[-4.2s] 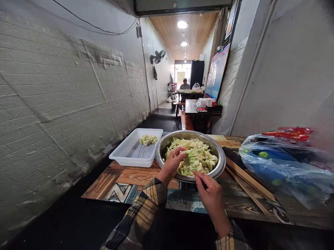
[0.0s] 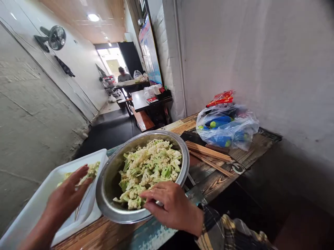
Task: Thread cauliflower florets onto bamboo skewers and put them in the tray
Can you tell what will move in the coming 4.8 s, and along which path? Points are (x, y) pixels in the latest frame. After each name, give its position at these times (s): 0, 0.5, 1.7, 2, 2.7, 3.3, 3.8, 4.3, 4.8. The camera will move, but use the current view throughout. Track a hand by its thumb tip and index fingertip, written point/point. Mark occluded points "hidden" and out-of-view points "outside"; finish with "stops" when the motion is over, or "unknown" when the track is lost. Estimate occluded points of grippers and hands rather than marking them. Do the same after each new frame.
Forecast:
small bundle of bamboo skewers: (211, 164) (211, 164) (205, 172) (206, 173) (208, 165) (209, 176) stops
single bamboo skewer: hidden hidden hidden hidden (199, 176) (202, 202) (218, 231) (221, 227) (214, 232)
cauliflower floret: hidden hidden hidden hidden hidden hidden hidden (175, 162) (147, 176)
left hand: (88, 177)/(88, 167) (177, 195)/(179, 180) (204, 202)/(208, 208) (198, 204)/(203, 211) (191, 239)/outside (186, 244)/outside (165, 173)/(167, 171) (175, 168)/(178, 165) (153, 177)/(146, 174)
right hand: (145, 206)/(137, 201) (211, 170)/(205, 165) (202, 191)/(201, 181) (202, 182)/(203, 178) (209, 169)/(205, 162) (199, 222)/(187, 221) (196, 188)/(189, 177) (200, 189)/(191, 180) (188, 193)/(180, 183)

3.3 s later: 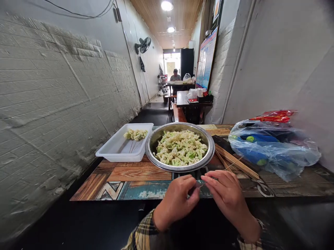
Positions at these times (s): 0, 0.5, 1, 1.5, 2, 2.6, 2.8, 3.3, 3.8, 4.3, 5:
single bamboo skewer: (217, 174) (222, 203) (226, 204) (218, 200) (205, 187) (203, 190) (204, 192) (207, 194) (209, 194) (223, 163) (200, 200)
cauliflower floret: hidden hidden (202, 146) (183, 141) (183, 147) (179, 145) (180, 147) (183, 150) (183, 148) (180, 147) (179, 147)
left hand: (196, 190)/(198, 197) (194, 147)/(195, 147) (201, 151)/(203, 150) (187, 142)/(181, 141) (183, 150)/(180, 147) (182, 149)/(182, 142) (184, 150)/(184, 146) (188, 152)/(186, 146) (188, 151)/(186, 146) (186, 150)/(184, 145) (184, 150)/(183, 145)
right hand: (209, 184)/(201, 179) (215, 167)/(211, 160) (217, 170)/(212, 164) (207, 166)/(202, 159) (193, 159)/(187, 150) (192, 162)/(187, 155) (191, 164)/(186, 156) (195, 166)/(190, 159) (203, 162)/(198, 158) (245, 164)/(243, 164) (194, 186)/(184, 186)

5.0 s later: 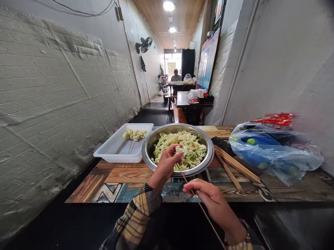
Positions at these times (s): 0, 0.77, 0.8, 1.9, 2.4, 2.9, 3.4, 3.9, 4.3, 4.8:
single bamboo skewer: (200, 206) (212, 199) (212, 198) (217, 187) (208, 186) stops
cauliflower floret: (179, 149) (178, 149) (178, 149) (181, 149) (182, 151) (181, 151) (182, 152) (182, 153) stops
left hand: (184, 153)/(183, 147) (183, 151)/(182, 146) (184, 152)/(182, 146) (183, 151)/(183, 146) (185, 153)/(185, 146) (185, 154)/(184, 147) (187, 156)/(186, 148) (187, 157)/(186, 150) (185, 157)/(185, 152) (187, 157)/(186, 153)
right hand: (194, 191)/(184, 191) (202, 184)/(196, 173) (202, 183)/(195, 172) (203, 173)/(196, 161) (197, 174)/(189, 161) stops

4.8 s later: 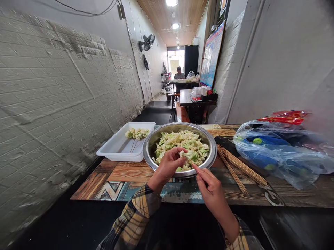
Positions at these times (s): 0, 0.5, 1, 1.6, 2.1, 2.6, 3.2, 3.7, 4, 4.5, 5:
single bamboo skewer: (210, 190) (209, 190) (210, 195) (213, 192) (208, 189) (202, 194) (205, 193) (212, 175) (211, 177) (214, 179) (213, 179)
cauliflower floret: (184, 155) (186, 155) (187, 156) (189, 157) (190, 154) (180, 154) (184, 155) (199, 145) (198, 147) stops
left hand: (189, 158)/(188, 154) (190, 158)/(188, 152) (191, 159)/(187, 154) (192, 159)/(189, 155) (192, 160)/(189, 149) (185, 152)/(183, 152) (188, 154)/(187, 152) (181, 152)/(183, 151) (181, 155)/(181, 158) (178, 148)/(178, 150) (177, 154)/(178, 150)
right hand: (198, 176)/(191, 163) (197, 174)/(192, 161) (198, 173)/(191, 166) (200, 170)/(192, 164) (197, 161)/(190, 159) (188, 167)/(185, 162) (191, 159)/(188, 164) (198, 149)/(194, 152) (198, 151)/(194, 154) stops

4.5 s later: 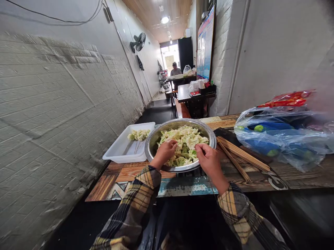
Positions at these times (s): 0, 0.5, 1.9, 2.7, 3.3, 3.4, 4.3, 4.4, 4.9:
single bamboo skewer: (213, 171) (212, 171) (195, 182) (196, 183) (194, 184) (194, 184) (196, 182) (196, 181) (199, 179)
cauliflower floret: (196, 142) (195, 143) (178, 155) (178, 156) (176, 158) (176, 158) (177, 157) (177, 157) (180, 156)
cauliflower floret: hidden (176, 145) (173, 142) (171, 141) (168, 140) (168, 140) (170, 142) stops
left hand: (177, 145)/(178, 146) (178, 150)/(179, 146) (172, 146)/(171, 141) (172, 144)/(170, 145) (167, 142)/(165, 143) (166, 142)/(164, 143) (169, 143)/(169, 144) (169, 143)/(169, 145) (170, 143)/(169, 150)
right hand: (197, 147)/(194, 150) (197, 147)/(194, 150) (182, 157)/(182, 163) (182, 158)/(182, 163) (180, 160)/(179, 165) (180, 160)/(180, 165) (182, 159)/(180, 163) (182, 158)/(181, 163) (184, 158)/(182, 161)

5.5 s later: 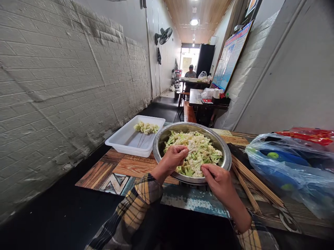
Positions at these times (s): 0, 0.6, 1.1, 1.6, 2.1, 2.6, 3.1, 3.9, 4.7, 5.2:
single bamboo skewer: (217, 195) (215, 194) (212, 193) (213, 192) (209, 193) (212, 192) (215, 189) (219, 193) (217, 189) (224, 183)
cauliflower floret: (197, 165) (196, 162) (195, 163) (195, 162) (191, 161) (194, 157) (199, 156) (202, 159) (202, 158) (210, 152)
cauliflower floret: (191, 147) (194, 144) (190, 148) (193, 150) (191, 146) (195, 146) (199, 145) (203, 147) (203, 148) (209, 143)
left hand: (192, 150)/(182, 158) (190, 148)/(191, 140) (188, 149)/(186, 158) (189, 152)/(183, 161) (190, 146)/(191, 151) (195, 140)/(196, 143) (200, 140)/(204, 146) (204, 144)/(209, 151) unknown
right hand: (203, 168)/(198, 172) (202, 166)/(199, 171) (200, 168)/(197, 172) (200, 166)/(198, 171) (196, 163)/(193, 167) (201, 163)/(194, 161) (204, 162)/(197, 165) (208, 165)/(201, 169) (207, 162)/(202, 171) (215, 157)/(210, 160)

